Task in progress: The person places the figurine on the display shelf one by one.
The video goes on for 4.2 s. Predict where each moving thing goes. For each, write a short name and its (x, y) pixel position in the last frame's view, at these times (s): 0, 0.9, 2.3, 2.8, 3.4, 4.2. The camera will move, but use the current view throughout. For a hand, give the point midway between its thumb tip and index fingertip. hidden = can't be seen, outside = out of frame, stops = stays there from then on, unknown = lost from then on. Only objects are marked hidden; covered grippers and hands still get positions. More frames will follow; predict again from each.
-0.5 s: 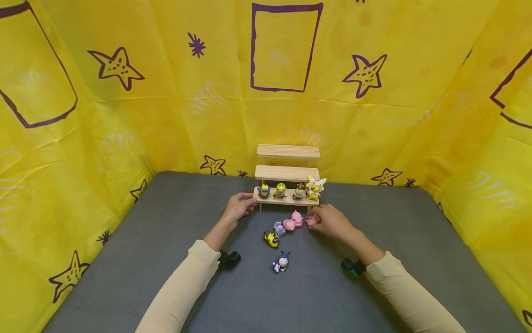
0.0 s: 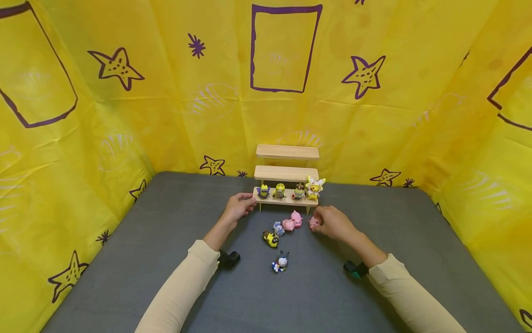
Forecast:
pink pig figurine: (314, 223) (312, 221) (303, 175) (288, 165) (265, 164) (265, 168)
right hand: (312, 227) (309, 225) (300, 179) (283, 168) (261, 166) (265, 166)

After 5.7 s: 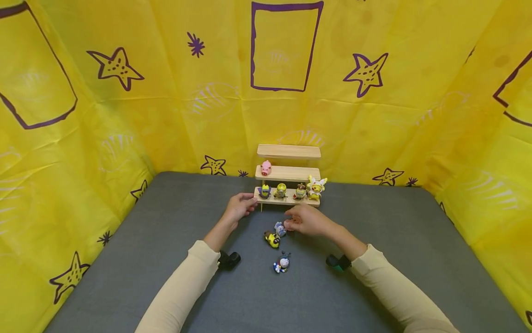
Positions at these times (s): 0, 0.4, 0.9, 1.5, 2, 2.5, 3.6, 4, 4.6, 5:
pink pig figurine: hidden (291, 230) (294, 237) (297, 256) (297, 257) (302, 239) (304, 196) (304, 188) (299, 175) (295, 169)
right hand: (283, 222) (288, 229) (292, 239) (294, 258) (293, 260) (297, 242) (299, 201) (299, 192) (295, 180) (290, 172)

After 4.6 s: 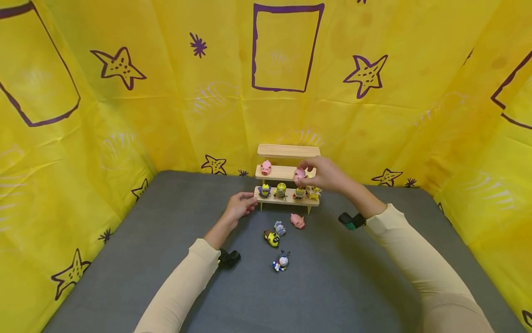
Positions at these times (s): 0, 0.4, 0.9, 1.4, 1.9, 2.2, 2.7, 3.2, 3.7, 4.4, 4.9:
pink pig figurine: (299, 175) (295, 169) (289, 168) (283, 169) stops
right hand: (295, 179) (290, 171) (284, 170) (278, 171) (282, 167) (285, 175) (294, 207) (295, 220) (295, 224) (291, 229) (291, 232)

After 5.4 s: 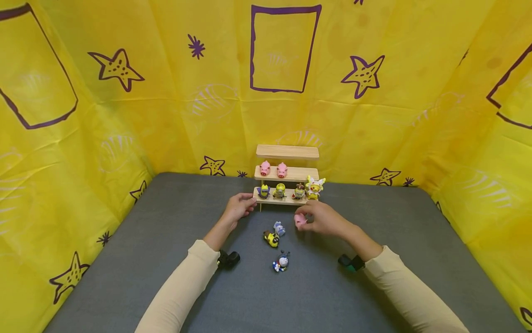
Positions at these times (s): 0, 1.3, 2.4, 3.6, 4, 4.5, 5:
pink pig figurine: (300, 220) (309, 178) (301, 168) stops
right hand: (295, 224) (304, 181) (296, 170) (299, 188) (292, 216) (283, 244) (279, 260)

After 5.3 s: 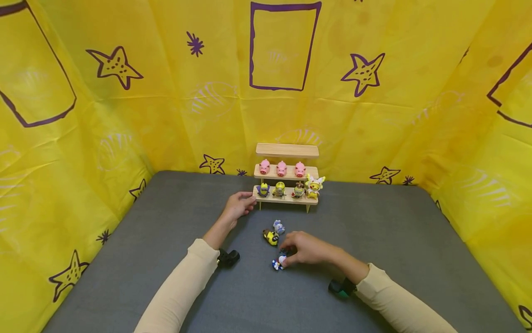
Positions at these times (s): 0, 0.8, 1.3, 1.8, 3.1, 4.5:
black-eared white and blue figurine: (281, 261) (287, 237) (297, 196) (297, 174) (280, 139) (267, 143)
right hand: (278, 261) (284, 237) (295, 197) (293, 174) (276, 140) (270, 143)

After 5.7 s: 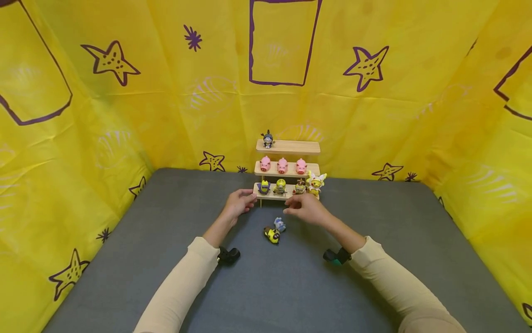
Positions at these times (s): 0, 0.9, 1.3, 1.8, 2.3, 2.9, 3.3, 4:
pale lavender figurine: (279, 224) (278, 224) (276, 223) (279, 226) (280, 228) (283, 227) (289, 223) (302, 196)
right hand: (282, 210) (277, 232) (276, 229) (277, 228) (278, 234) (283, 233) (288, 223) (298, 196)

